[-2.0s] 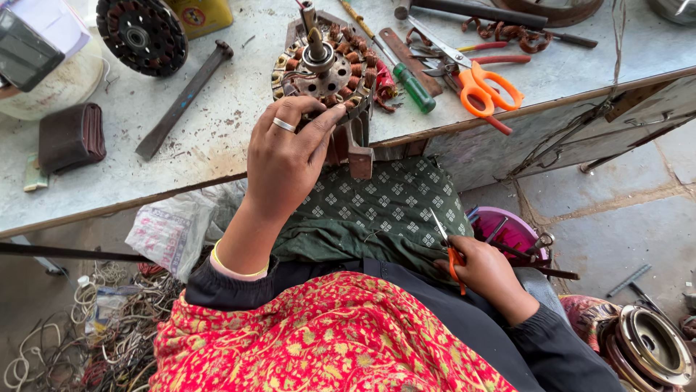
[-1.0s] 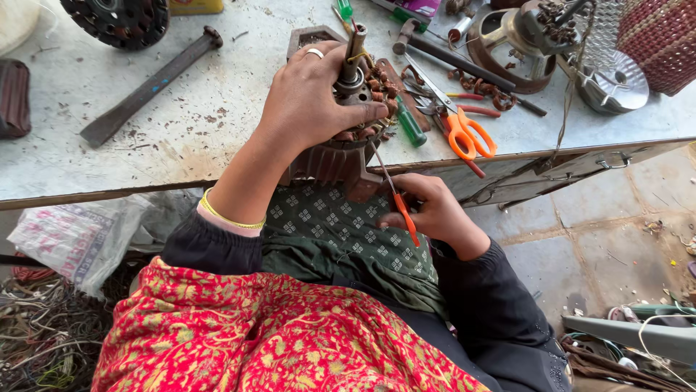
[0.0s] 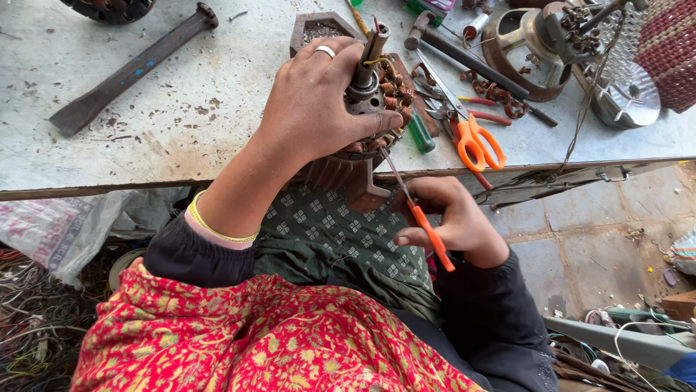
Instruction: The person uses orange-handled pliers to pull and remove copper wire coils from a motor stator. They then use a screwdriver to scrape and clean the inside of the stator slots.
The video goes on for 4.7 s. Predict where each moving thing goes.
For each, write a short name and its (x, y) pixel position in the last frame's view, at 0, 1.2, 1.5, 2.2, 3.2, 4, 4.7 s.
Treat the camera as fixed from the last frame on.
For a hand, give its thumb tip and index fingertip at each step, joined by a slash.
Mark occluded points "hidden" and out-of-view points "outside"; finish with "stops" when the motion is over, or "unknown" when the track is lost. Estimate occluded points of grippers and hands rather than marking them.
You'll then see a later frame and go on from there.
small orange-handled scissors: (413, 207) (404, 200) (419, 199) (405, 201) (397, 202) (348, 198) (369, 233)
ribbed metal motor housing: (341, 163) (341, 163) (341, 163) (341, 163) (336, 155) (331, 137) (326, 147)
left hand: (397, 125)/(363, 50) (399, 125)/(363, 52) (397, 124)/(364, 53) (399, 124)/(363, 57) (378, 155)/(363, 40) (341, 118)/(344, 21) (369, 49)/(369, 32)
right hand: (400, 246)/(399, 208) (382, 229)/(397, 189) (404, 238)/(412, 192) (382, 229)/(390, 181) (369, 202)/(390, 191) (321, 208)/(344, 185) (348, 242)/(361, 217)

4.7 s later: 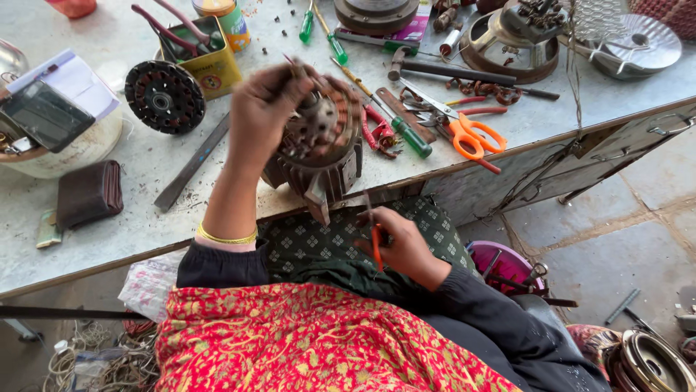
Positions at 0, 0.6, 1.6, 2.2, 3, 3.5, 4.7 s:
small orange-handled scissors: (374, 231) (386, 233) (379, 190) (355, 194) (372, 194) (358, 187) (365, 197)
left hand: (310, 82)/(311, 71) (315, 85)/(315, 71) (350, 104)/(332, 76) (336, 107)/(335, 75) (335, 105)/(334, 71) (333, 108)/(332, 78) (335, 107)/(342, 71)
right hand: (358, 243)/(363, 218) (368, 247)/(372, 221) (369, 219)/(361, 186) (335, 213)/(347, 187) (359, 216)/(362, 198) (339, 189)/(353, 171) (348, 216)/(358, 201)

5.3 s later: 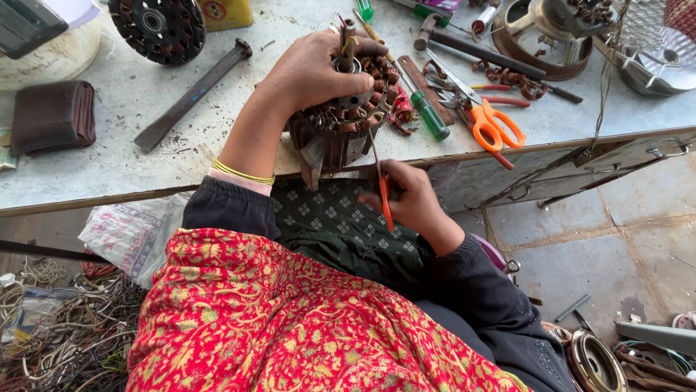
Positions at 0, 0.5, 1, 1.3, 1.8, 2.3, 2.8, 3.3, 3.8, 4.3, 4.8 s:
small orange-handled scissors: (382, 181) (370, 194) (369, 196) (374, 192) (373, 196) (376, 207) (374, 206) (371, 206) (371, 204) (365, 196) (363, 187)
left hand: (365, 84)/(379, 47) (362, 81)/(375, 46) (365, 80)/(376, 45) (367, 84)/(375, 49) (392, 102)/(389, 49) (391, 99)/(390, 47) (389, 101)/(390, 50) (388, 100)/(389, 47) stops
right hand: (362, 199)/(378, 179) (353, 221)/(356, 195) (353, 220)/(355, 199) (361, 211)/(362, 200) (354, 217)/(361, 204) (361, 233)/(363, 211) (357, 234)/(359, 211) (354, 232)/(357, 209) (353, 228)/(357, 207) (344, 209)/(359, 186) (343, 196)/(359, 174)

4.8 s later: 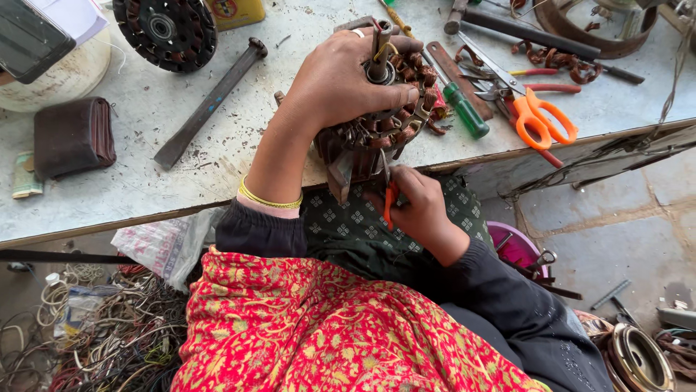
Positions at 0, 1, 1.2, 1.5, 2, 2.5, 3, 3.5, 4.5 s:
small orange-handled scissors: (389, 189) (385, 190) (391, 202) (391, 201) (406, 168) (391, 201) (407, 211) (464, 246) (426, 234)
copper-wound stator with upright shaft: (381, 95) (377, 92) (376, 90) (376, 87) (379, 92) (373, 88) (369, 85) stops
left hand: (412, 99)/(415, 42) (408, 96)/(407, 42) (409, 96)/(397, 43) (408, 94)/(402, 39) (407, 95)/(409, 41) (405, 91)/(407, 38) (403, 86)/(402, 34) (447, 253)/(422, 176) (437, 250)/(445, 202)
right hand: (368, 199)/(385, 175) (365, 197)/(380, 176) (367, 228)/(385, 206) (366, 227)/(384, 206) (403, 170)/(407, 151) (372, 230)/(376, 198) (396, 239)/(392, 222) (429, 257)/(508, 199) (425, 279)/(463, 215)

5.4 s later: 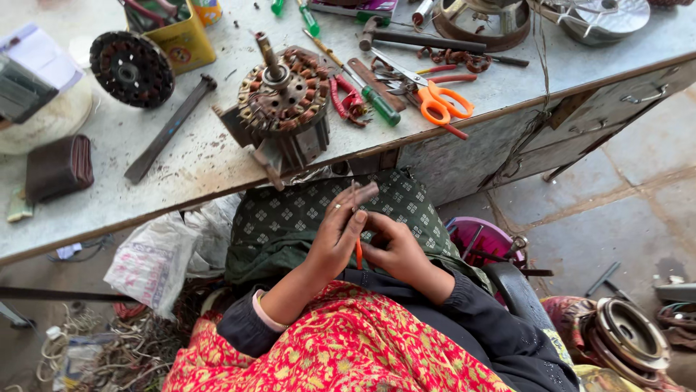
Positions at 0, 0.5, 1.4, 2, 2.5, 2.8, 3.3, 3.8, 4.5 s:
small orange-handled scissors: (357, 231) (360, 225) (362, 222) (368, 225) (372, 219) (356, 182) (350, 167) (347, 153) (347, 152)
copper-wound stator with upright shaft: (283, 91) (283, 91) (283, 91) (283, 91) (283, 91) (296, 96) (302, 99) (308, 100) (308, 101)
left hand: (361, 214)/(372, 192) (365, 215)/(379, 208) (364, 213)/(373, 197) (370, 216)/(378, 197) (258, 128)/(239, 94) (315, 71)/(274, 37) (302, 57)/(299, 68) (308, 62)/(302, 64) (309, 62)/(301, 53)
right hand: (360, 245)/(358, 218) (364, 253)/(353, 237) (363, 246)/(361, 220) (371, 250)/(363, 223) (380, 239)/(363, 215) (360, 203)/(347, 179) (357, 190)/(345, 173) (355, 162)/(340, 163) (351, 165)/(339, 162)

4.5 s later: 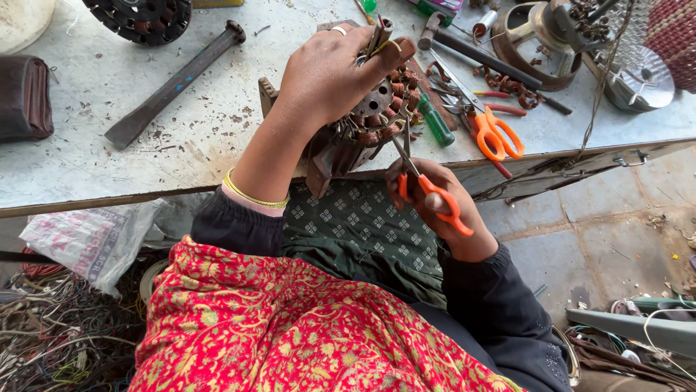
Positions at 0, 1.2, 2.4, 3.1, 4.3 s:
small orange-handled scissors: (416, 176) (415, 178) (399, 179) (407, 172) (396, 182)
left hand: (407, 60)/(372, 33) (417, 63)/(380, 39) (418, 70)/(377, 38) (415, 66)/(362, 56) (412, 66)/(368, 61)
right hand: (433, 201)/(393, 178) (408, 211)/(397, 195) (379, 194)/(384, 181) (386, 193)/(391, 187) (391, 209)/(373, 189)

